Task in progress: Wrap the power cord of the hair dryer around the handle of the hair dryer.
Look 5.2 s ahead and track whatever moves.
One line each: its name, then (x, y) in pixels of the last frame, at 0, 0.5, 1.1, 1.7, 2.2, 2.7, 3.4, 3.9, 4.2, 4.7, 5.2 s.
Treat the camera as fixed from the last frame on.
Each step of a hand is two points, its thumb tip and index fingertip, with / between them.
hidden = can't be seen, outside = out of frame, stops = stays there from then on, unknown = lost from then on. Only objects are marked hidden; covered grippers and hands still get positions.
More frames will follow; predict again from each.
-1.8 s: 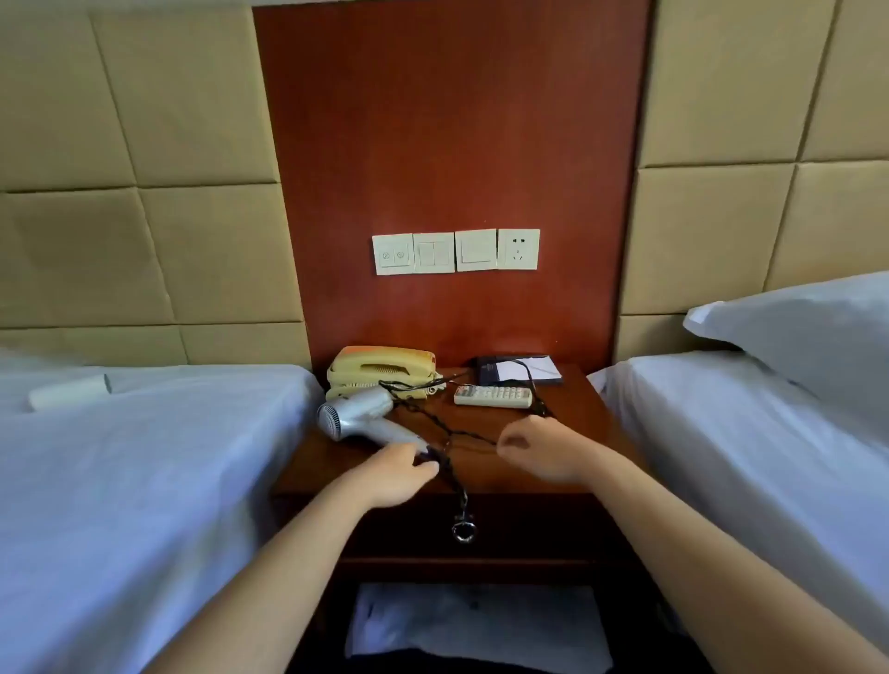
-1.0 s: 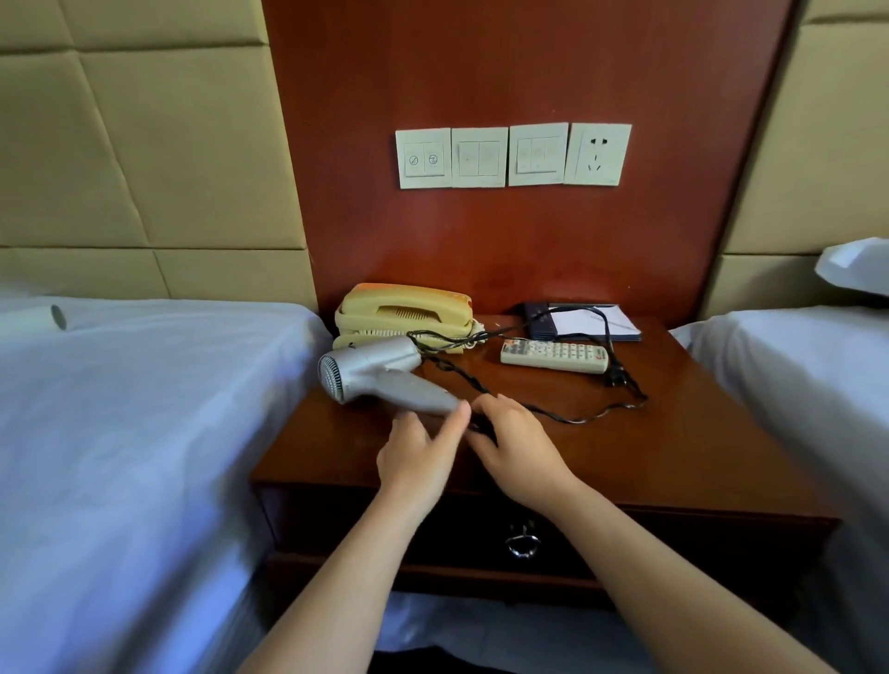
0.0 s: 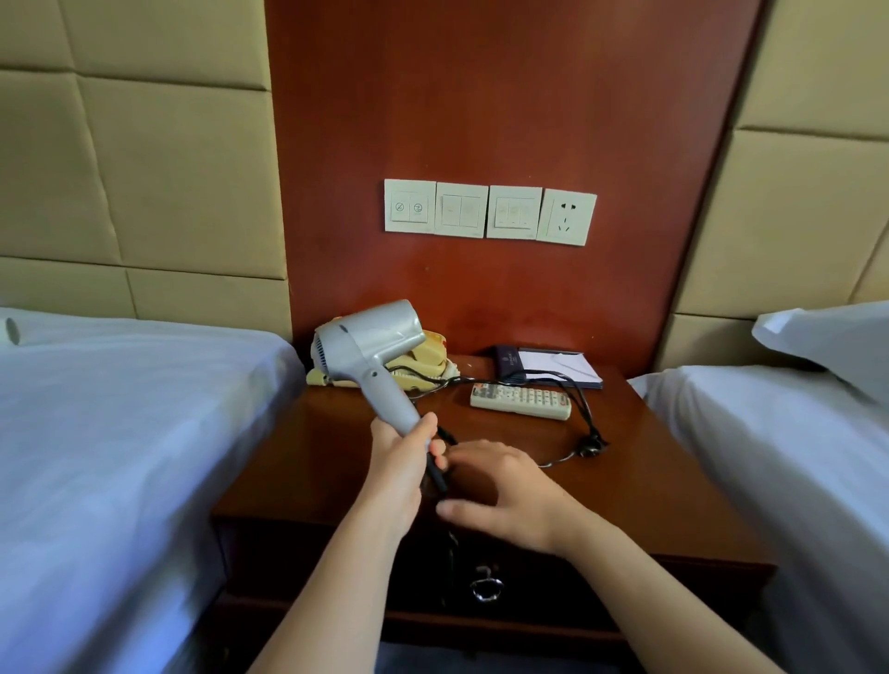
silver hair dryer: (372, 361) (358, 366) (367, 365) (364, 393) (393, 381) (382, 342) (390, 336) (351, 334) (349, 343) (355, 337) (309, 354)
black power cord: (507, 386) (470, 384) (472, 357) (499, 404) (515, 390) (529, 374) (558, 422) (585, 437) (569, 429) (546, 449) (516, 473)
left hand: (433, 416)/(422, 414) (417, 414)/(404, 413) (425, 410)/(412, 407) (426, 424)/(419, 424) (445, 416)/(439, 413) (448, 376)/(439, 373) (456, 373)/(458, 377) (420, 387)/(406, 380) (422, 377)/(420, 381) (436, 378)/(430, 376) (368, 373)/(366, 381)
right hand: (432, 506)/(431, 457) (438, 387)/(448, 365) (460, 351)/(461, 346) (492, 399)/(494, 396) (510, 384)/(514, 386) (525, 362)/(509, 354) (499, 439)/(470, 424) (612, 451)/(585, 442) (571, 455)/(573, 446) (469, 429)/(470, 473) (430, 497)/(441, 517)

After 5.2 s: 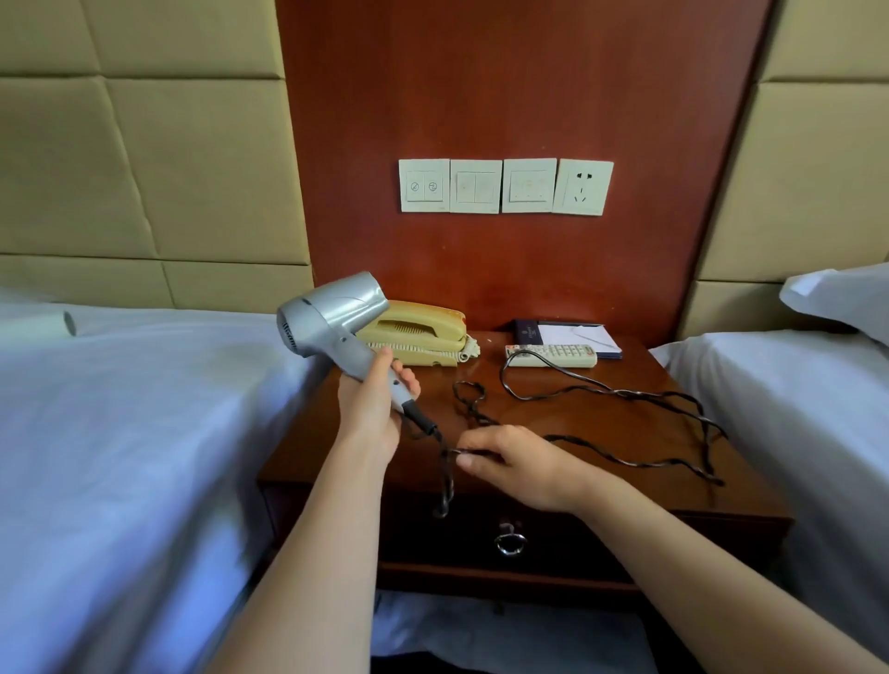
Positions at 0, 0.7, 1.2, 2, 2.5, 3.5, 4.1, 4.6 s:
silver hair dryer: (336, 331) (355, 289) (516, 369) (573, 426) (583, 458) (483, 318) (514, 319) (509, 312)
black power cord: (535, 435) (564, 406) (594, 362) (602, 355) (608, 371) (564, 403) (635, 437) (583, 403)
left hand: (391, 348)/(390, 354) (380, 363)/(364, 350) (477, 427)/(458, 412) (510, 423)/(489, 451) (492, 432)/(475, 458) (477, 371)/(465, 369) (513, 346)/(476, 367) (486, 336)/(469, 358)
right hand: (454, 458)/(465, 477) (561, 389)/(598, 415) (561, 347)/(602, 376) (556, 360)/(598, 365) (570, 371)/(615, 390) (538, 402)/(553, 412) (505, 374)/(515, 398) (544, 350)/(559, 385)

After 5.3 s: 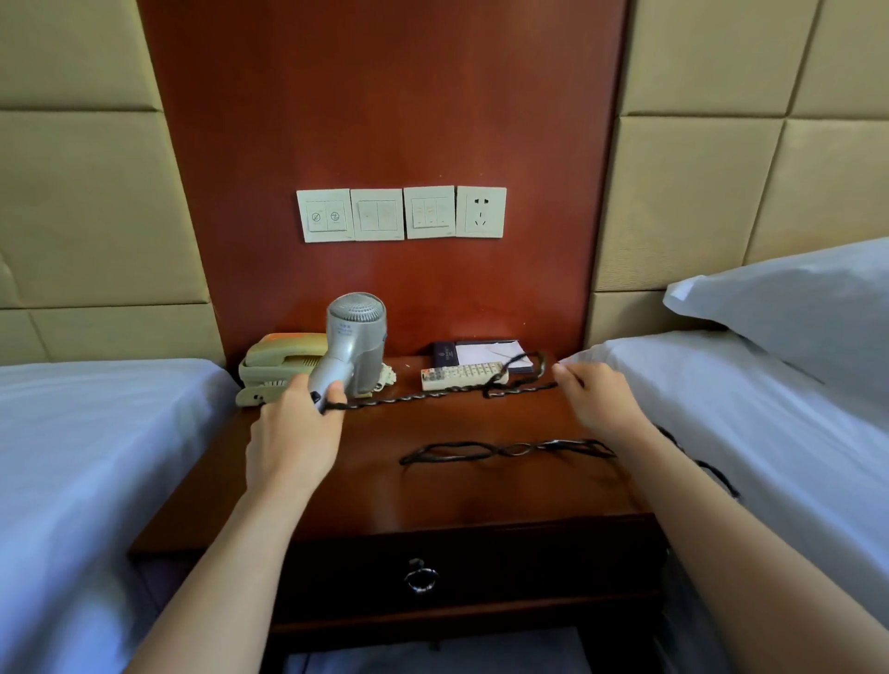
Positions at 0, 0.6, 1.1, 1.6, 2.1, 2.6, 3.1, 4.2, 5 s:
silver hair dryer: (349, 347) (338, 367) (382, 372) (375, 372) (371, 383) (402, 378) (385, 294) (333, 317) (413, 355)
black power cord: (528, 389) (544, 450) (538, 404) (526, 428) (508, 380) (447, 292) (397, 196) (455, 400) (476, 416)
left hand: (331, 379)/(315, 398) (319, 388)/(312, 423) (372, 389)/(362, 416) (368, 391)/(358, 416) (354, 385)/(353, 422) (354, 384)/(353, 413) (309, 307)/(319, 343) (303, 364)/(342, 387) (427, 389)/(387, 389)
right hand: (553, 362)/(570, 400) (549, 400)/(554, 423) (513, 359)/(478, 417) (500, 393)/(499, 418) (495, 380)/(482, 380) (433, 284)/(435, 284) (369, 187)/(385, 185) (426, 396)/(446, 402) (438, 350)/(445, 368)

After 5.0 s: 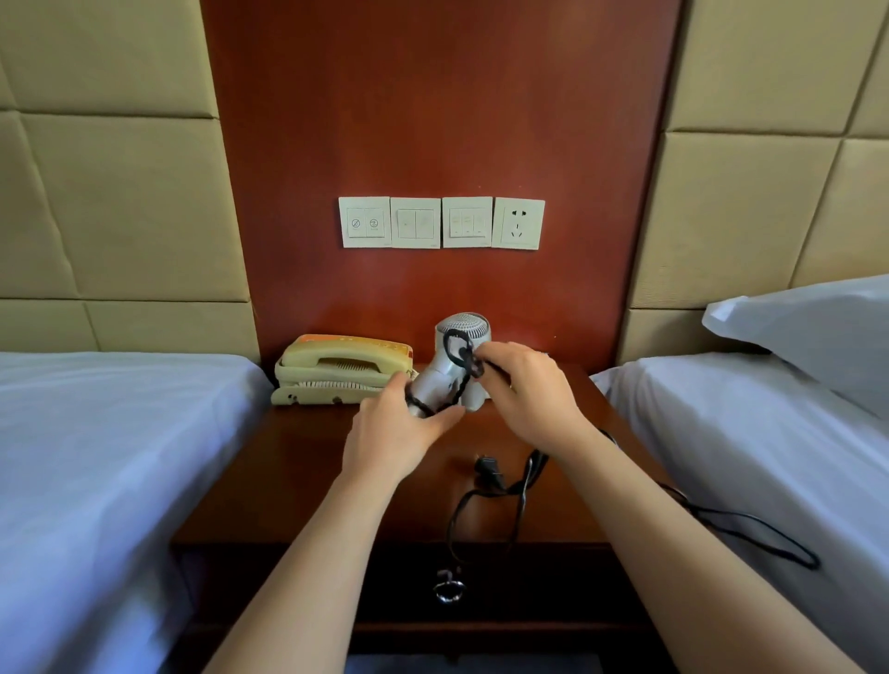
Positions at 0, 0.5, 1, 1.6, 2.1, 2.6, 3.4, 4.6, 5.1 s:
silver hair dryer: (451, 366) (468, 395) (463, 396) (425, 403) (434, 361) (337, 315) (432, 398) (446, 414) (426, 399)
black power cord: (514, 431) (546, 453) (569, 429) (514, 283) (504, 320) (464, 415) (432, 367) (458, 367) (527, 414)
left hand: (464, 401)/(423, 397) (457, 388)/(430, 406) (426, 392)/(402, 419) (374, 402)/(347, 430) (356, 374)/(366, 409) (296, 350)/(331, 379) (406, 393)/(388, 382) (399, 407)/(398, 429) (380, 390)/(367, 426)
right hand: (479, 363)/(485, 381) (471, 370)/(493, 389) (492, 332)/(526, 359) (505, 262)/(545, 295) (482, 308)/(522, 332) (453, 401)/(486, 417) (429, 339)/(435, 352) (420, 361)/(453, 378) (521, 416)/(535, 424)

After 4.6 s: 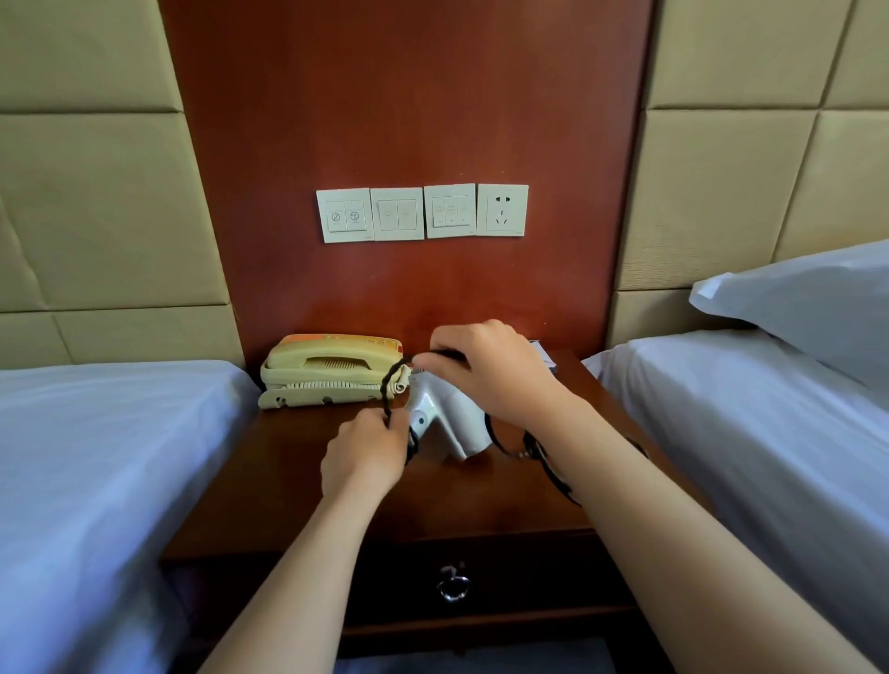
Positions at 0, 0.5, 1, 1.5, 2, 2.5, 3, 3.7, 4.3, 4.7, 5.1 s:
silver hair dryer: (440, 407) (419, 393) (434, 384) (388, 379) (408, 382) (418, 396) (429, 463) (391, 367) (382, 356) (457, 413) (486, 458)
black power cord: (451, 359) (523, 402) (542, 302) (480, 383) (491, 446) (486, 403) (477, 379) (484, 427) (533, 384) (549, 381) (555, 383)
left hand: (392, 403)/(392, 425) (371, 387)/(360, 425) (380, 369)/(372, 409) (351, 366)/(341, 412) (373, 369)/(353, 412) (373, 380)/(366, 423) (372, 437)/(350, 467) (344, 393)/(371, 430) (335, 389)/(358, 413) (405, 381)/(405, 420) (460, 423)/(435, 424)
right hand: (411, 355)/(446, 370) (517, 404)/(531, 411) (521, 267)/(537, 279) (498, 380)/(476, 344) (392, 468)/(382, 464) (454, 407)/(484, 420) (463, 360)/(502, 387) (452, 423)/(485, 449) (448, 396)/(468, 408) (436, 391)/(452, 400) (431, 400)/(458, 402)

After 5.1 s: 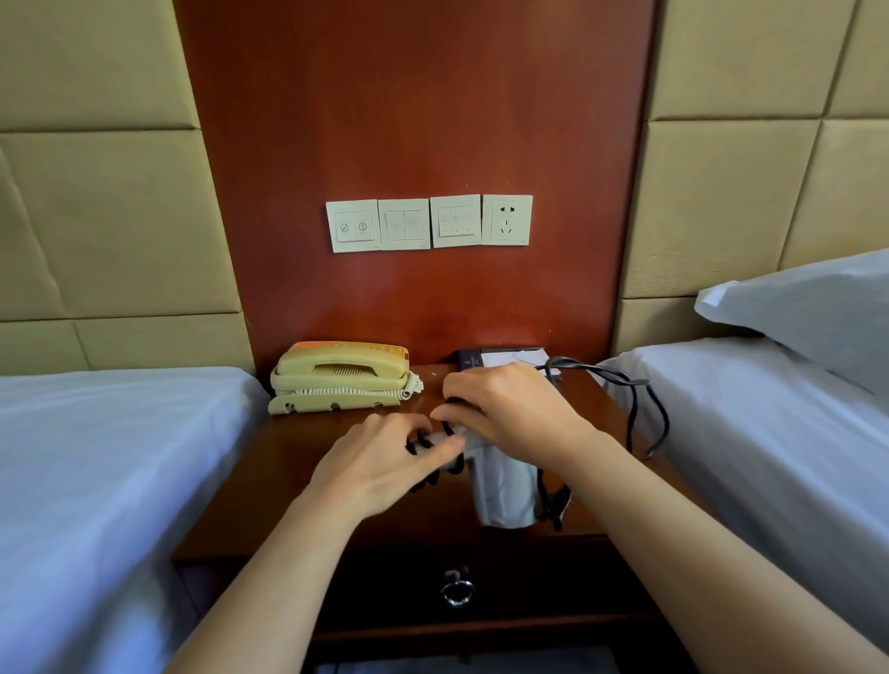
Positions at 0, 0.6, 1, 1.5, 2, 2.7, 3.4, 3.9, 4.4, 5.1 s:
silver hair dryer: (489, 463) (468, 453) (454, 420) (489, 430) (534, 433) (423, 339) (405, 346) (492, 406) (534, 483) (484, 446)
black power cord: (556, 389) (558, 402) (524, 418) (543, 381) (454, 455) (440, 415) (432, 420) (483, 440) (487, 447) (450, 436)
left hand: (463, 428)/(440, 430) (430, 404)/(395, 444) (415, 395)/(385, 431) (431, 404)/(406, 440) (453, 412)/(472, 464) (386, 381)/(432, 403) (373, 394)/(407, 410) (463, 389)/(459, 421) (512, 466)/(465, 460) (446, 420)/(419, 441)
right hand: (435, 406)/(461, 408) (429, 401)/(444, 397) (484, 406)/(486, 401) (546, 389)/(558, 385) (552, 401)/(549, 391) (478, 440)/(484, 437) (474, 442)/(485, 448) (497, 412)/(514, 423) (480, 444)/(496, 434) (473, 428)/(479, 425)

